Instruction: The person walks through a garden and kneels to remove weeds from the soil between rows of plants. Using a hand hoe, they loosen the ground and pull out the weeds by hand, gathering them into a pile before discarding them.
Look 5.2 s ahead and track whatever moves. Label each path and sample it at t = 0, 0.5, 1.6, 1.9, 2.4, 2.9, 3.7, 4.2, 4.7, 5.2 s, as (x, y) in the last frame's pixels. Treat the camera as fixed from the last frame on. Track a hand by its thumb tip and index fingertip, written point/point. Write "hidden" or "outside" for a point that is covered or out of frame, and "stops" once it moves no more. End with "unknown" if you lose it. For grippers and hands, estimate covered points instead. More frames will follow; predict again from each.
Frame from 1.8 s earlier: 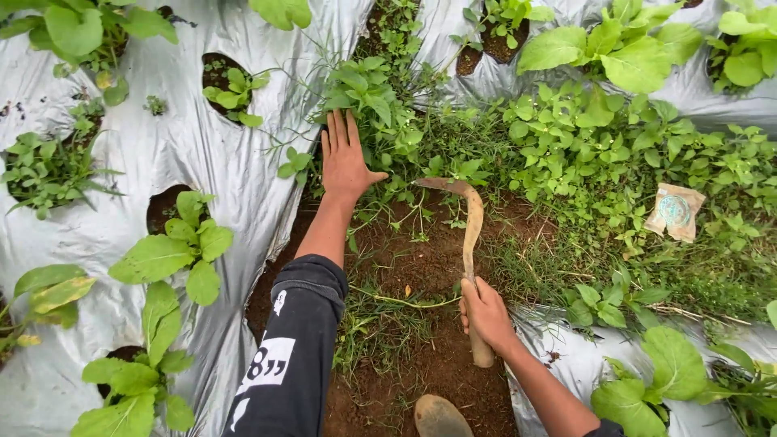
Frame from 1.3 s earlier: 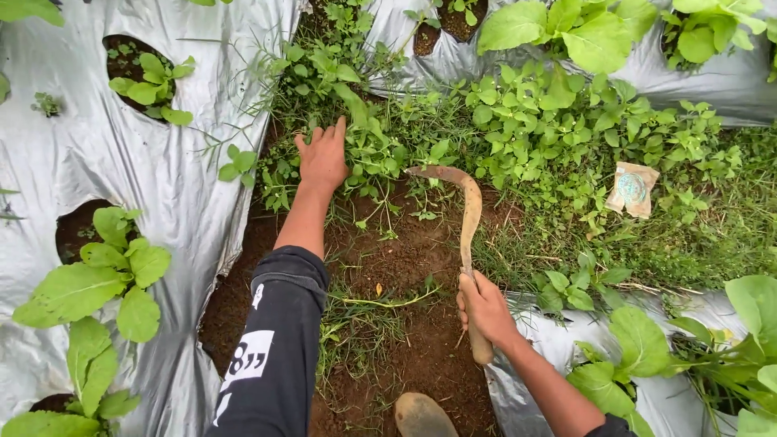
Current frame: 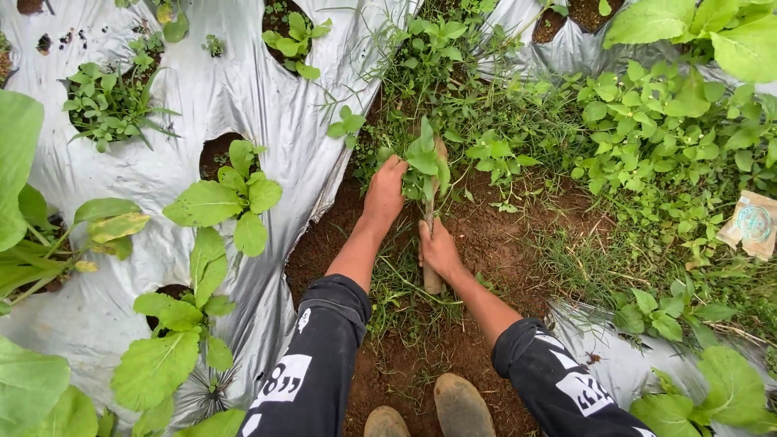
curved sickle with wooden handle: (431, 200) (420, 207) (416, 213) (434, 147) (470, 167) (463, 180) (432, 190) (424, 194) (459, 176) (455, 257)
bunch of leafy weeds and grass: (421, 164) (423, 168) (405, 175) (404, 177) (425, 196) (419, 216) (401, 233) (376, 245) (376, 245) (402, 265)
left hand: (399, 190)/(409, 167) (403, 191)/(409, 168) (392, 191)/(392, 173) (388, 195)/(389, 171) (408, 220)/(412, 191) (397, 237)/(405, 206) (400, 235)/(389, 198) (330, 210)/(326, 177) (352, 214)/(350, 185) (366, 210)/(360, 185)
right hand: (422, 218)/(422, 232) (415, 218)/(413, 231) (408, 224)/(408, 240) (416, 211)/(416, 219) (442, 219)/(443, 218) (438, 216)/(434, 233) (426, 234)/(428, 239) (419, 223)/(418, 239) (438, 215)/(436, 230) (464, 298)/(476, 300)

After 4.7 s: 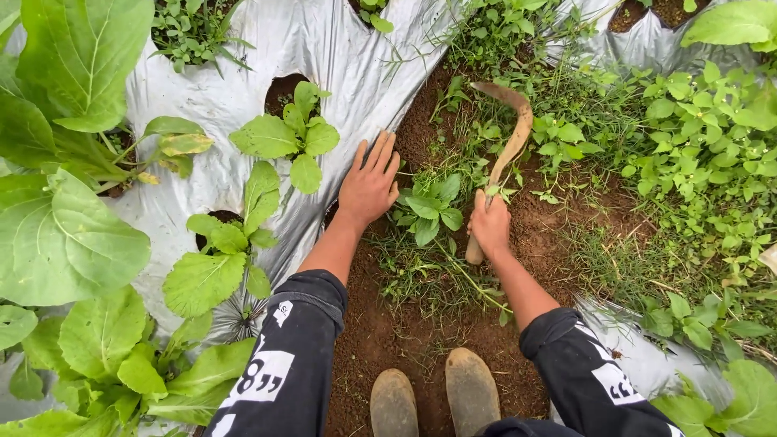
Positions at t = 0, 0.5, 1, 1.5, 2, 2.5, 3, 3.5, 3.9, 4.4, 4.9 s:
curved sickle with wooden handle: (505, 160) (488, 240) (492, 137) (466, 259) (534, 240) (533, 236) (535, 235) (535, 238) (536, 240) (535, 239) (538, 246)
bunch of leafy weeds and grass: (429, 212) (437, 237) (444, 249) stops
left hand: (393, 182)/(396, 153) (408, 180)/(406, 155) (396, 165)/(400, 135) (421, 159)/(429, 129) (430, 145)/(435, 126) (422, 148)/(440, 117) (451, 132)/(448, 144) (484, 222)/(481, 224) (437, 190)/(449, 175) (409, 170)/(413, 161) (500, 228)/(496, 189)
right hand: (477, 197)/(472, 211) (491, 281)/(502, 285) (497, 185)/(506, 190) (447, 298)/(444, 307) (515, 292)/(522, 302) (517, 287)/(520, 291) (517, 290)/(521, 291) (519, 291)/(521, 289) (518, 291)/(521, 287) (518, 289)/(520, 286) (527, 289)/(523, 288)

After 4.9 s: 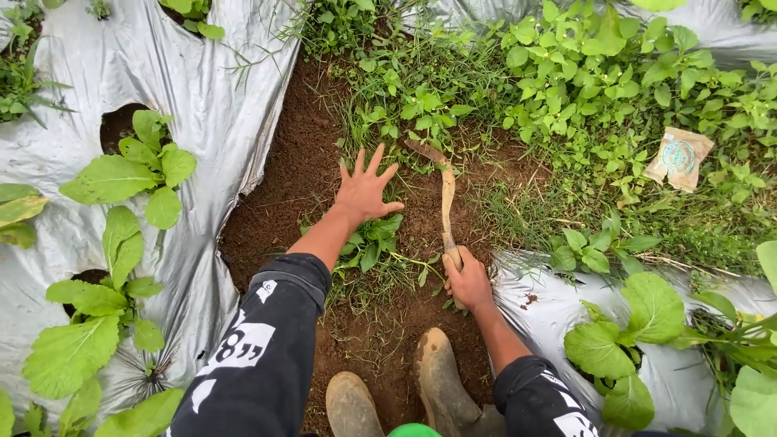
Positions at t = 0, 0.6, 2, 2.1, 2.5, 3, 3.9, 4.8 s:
curved sickle with wooden handle: (447, 212) (366, 233) (375, 236) (386, 221) (379, 192) (366, 235) (412, 208) (394, 254)
bunch of leafy weeds and grass: (368, 245) (318, 257) (326, 259) (328, 254) (336, 258) (326, 264) (337, 266) (339, 268)
left hand: (406, 205)/(395, 167) (347, 248)/(330, 213) (354, 244)/(337, 210) (352, 243)/(340, 212) (348, 251)/(350, 229) (338, 248)/(329, 222) (346, 251)/(335, 219) (361, 235)/(370, 185)
right hand: (445, 257)/(445, 256) (361, 267)/(363, 272) (369, 275)/(373, 279) (377, 265)/(380, 266) (373, 238)/(379, 236) (364, 272)/(368, 273) (390, 238)/(395, 240) (383, 299)/(399, 292)

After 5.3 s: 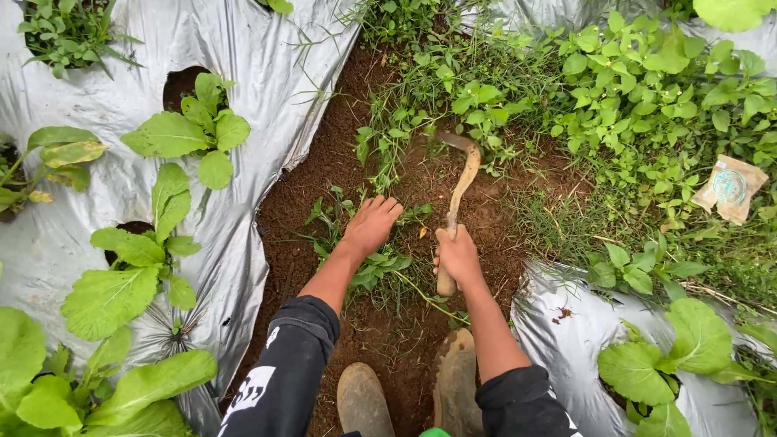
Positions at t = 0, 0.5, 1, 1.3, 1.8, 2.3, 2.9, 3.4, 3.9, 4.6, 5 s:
curved sickle with wooden handle: (458, 197) (459, 245) (496, 239) (497, 239) (445, 255) (423, 263) (395, 275) (439, 242) (444, 234) (430, 225) (392, 248)
bunch of leafy weeds and grass: (374, 252) (354, 256) (352, 245) (348, 239) (338, 232) (333, 243) (343, 240) (358, 230) (358, 210) (345, 209) (350, 199)
left hand: (388, 222)/(396, 214) (413, 288)/(408, 251) (390, 255)/(410, 240) (414, 252)/(431, 222) (376, 228)/(378, 203) (341, 227)/(328, 198) (351, 237)/(329, 208) (382, 293)/(373, 234) (347, 264)/(365, 229) (348, 252)/(362, 239) (359, 238)/(335, 191)
right hand: (439, 234)/(444, 236) (453, 288)/(454, 289) (484, 280)/(494, 277) (483, 276)/(479, 278) (425, 289)/(424, 293) (407, 293)/(415, 290) (380, 319)/(396, 304) (419, 276)/(419, 277) (430, 271)/(430, 275) (419, 263)/(426, 259) (392, 281)/(403, 262)

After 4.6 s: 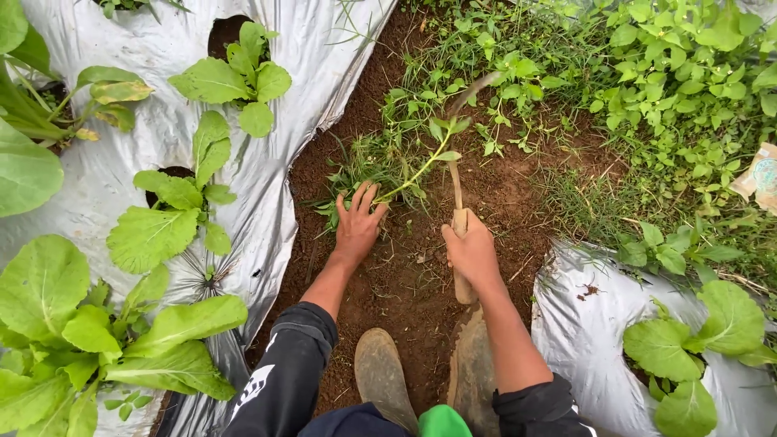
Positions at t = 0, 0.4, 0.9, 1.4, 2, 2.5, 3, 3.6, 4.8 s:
curved sickle with wooden handle: (458, 192) (415, 217) (385, 235) (401, 236) hidden hidden hidden hidden hidden
bunch of leafy weeds and grass: (370, 176) (377, 165) (378, 164) (391, 140) hidden hidden hidden hidden hidden
left hand: (370, 220)/(384, 208) (382, 206)/(362, 156) (393, 203)/(362, 160) (412, 180)/(376, 129) unknown
right hand: (445, 229)/(451, 226) (413, 249)/(425, 233) (376, 264)/(376, 261) (384, 275)/(389, 267) unknown

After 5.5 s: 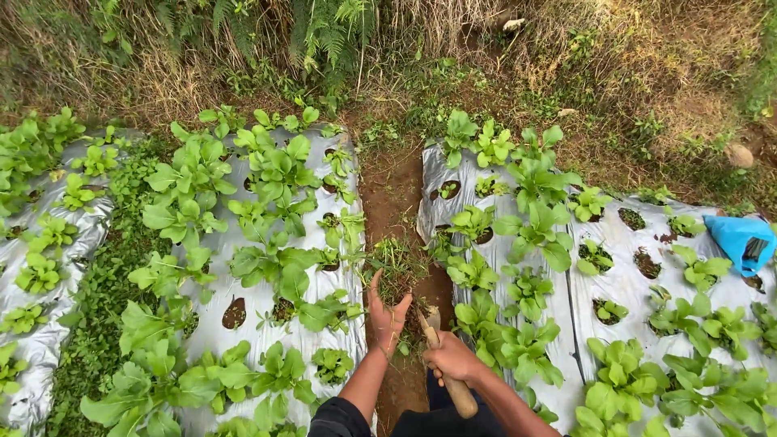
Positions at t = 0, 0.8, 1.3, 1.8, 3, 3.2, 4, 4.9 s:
curved sickle with wooden handle: (426, 325) (401, 129) (388, 41) outside (409, 6) (410, 5) (404, 4) outside
bunch of leafy weeds and grass: (393, 267) (382, 99) (377, 14) outside hidden hidden hidden hidden
left hand: (410, 292)/(382, 270) (391, 114)/(373, 103) (389, 35)/(374, 21) (372, 0)/outside outside outside outside outside
right hand: (426, 357)/(428, 351) (399, 143)/(399, 142) (384, 56)/(385, 52) (405, 11)/(409, 15) (421, 8)/(420, 7) (416, 8)/(422, 10) stops

